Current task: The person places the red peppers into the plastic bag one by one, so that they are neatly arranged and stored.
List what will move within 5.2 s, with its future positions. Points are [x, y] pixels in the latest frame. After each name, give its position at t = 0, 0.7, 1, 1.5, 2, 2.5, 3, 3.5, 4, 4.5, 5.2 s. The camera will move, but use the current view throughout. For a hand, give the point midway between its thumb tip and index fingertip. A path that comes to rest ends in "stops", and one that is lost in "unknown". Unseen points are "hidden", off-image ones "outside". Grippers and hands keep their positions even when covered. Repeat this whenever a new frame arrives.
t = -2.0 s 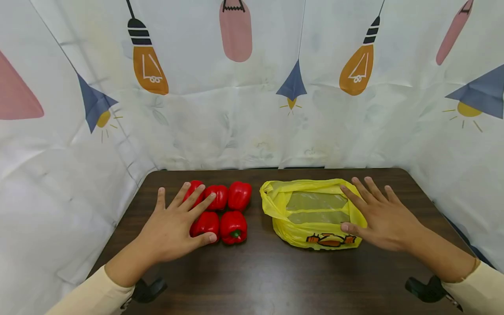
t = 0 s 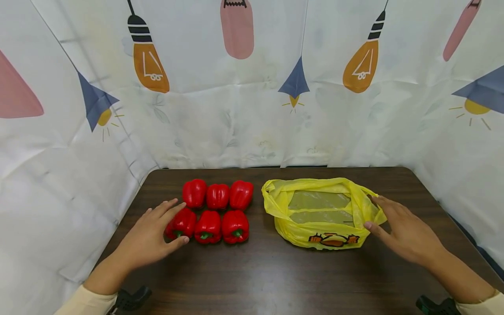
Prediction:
right hand: [366, 213] [373, 216] [377, 216] [384, 216] [382, 216] [380, 216] [378, 213] [375, 215] stops

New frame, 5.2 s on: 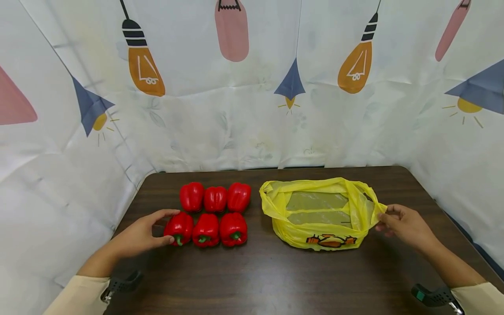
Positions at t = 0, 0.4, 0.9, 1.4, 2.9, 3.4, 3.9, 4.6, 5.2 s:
red bell pepper: [179, 228] [178, 228] [179, 227] [178, 218] [219, 203] [234, 204] [250, 204] [266, 202] [279, 202]
left hand: [167, 228] [165, 229] [165, 227] [164, 217] [207, 205] [221, 204] [237, 203] [254, 200] [269, 200]

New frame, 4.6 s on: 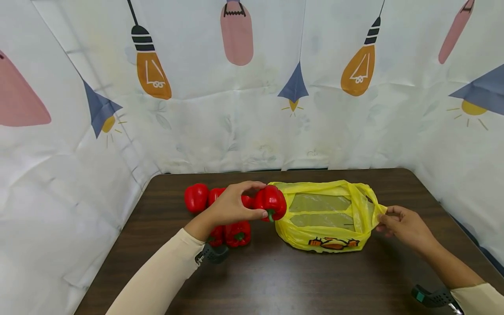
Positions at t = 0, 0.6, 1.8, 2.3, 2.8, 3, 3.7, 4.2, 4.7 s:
red bell pepper: [270, 203] [283, 203] [296, 211] [296, 218] [294, 223] stops
left hand: [258, 201] [272, 201] [287, 210] [288, 218] [286, 221] [286, 219] [266, 210] [245, 209] [223, 210]

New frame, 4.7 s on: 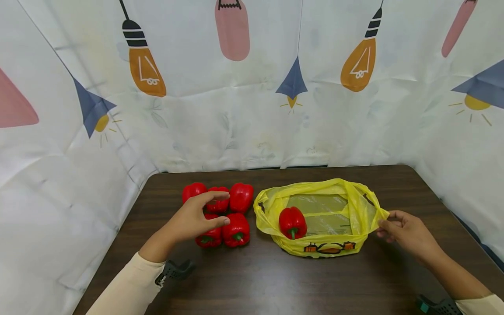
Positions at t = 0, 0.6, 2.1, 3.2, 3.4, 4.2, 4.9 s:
left hand: [221, 211] [206, 218] [196, 229] [178, 204] [178, 202] [181, 200] [176, 196]

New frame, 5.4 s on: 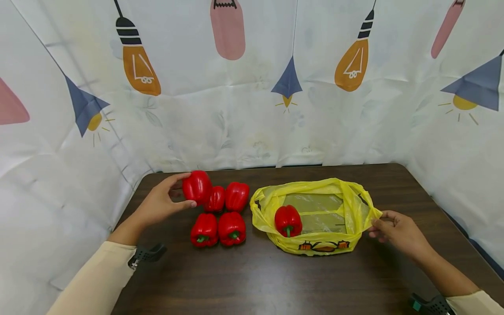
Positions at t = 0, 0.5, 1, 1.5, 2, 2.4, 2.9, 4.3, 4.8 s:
red bell pepper: [197, 187] [210, 188] [223, 187] [238, 188] [253, 192] [257, 191] [264, 191] [276, 190] [276, 193]
left hand: [183, 190] [197, 190] [210, 190] [227, 191] [243, 195] [247, 194] [255, 193] [268, 192] [268, 194]

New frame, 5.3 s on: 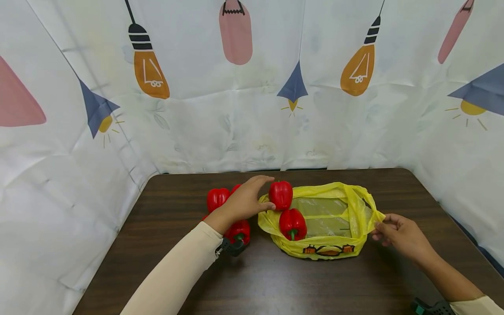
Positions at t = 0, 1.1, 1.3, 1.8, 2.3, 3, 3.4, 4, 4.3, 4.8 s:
red bell pepper: [213, 232] [213, 232] [213, 232] [213, 232] [213, 232] [213, 232] [215, 230] [213, 232] [213, 229] [220, 224]
left hand: [267, 194] [242, 209] [235, 213] [221, 216] [209, 223] [201, 229] [201, 230] [199, 231] [197, 228] [203, 222]

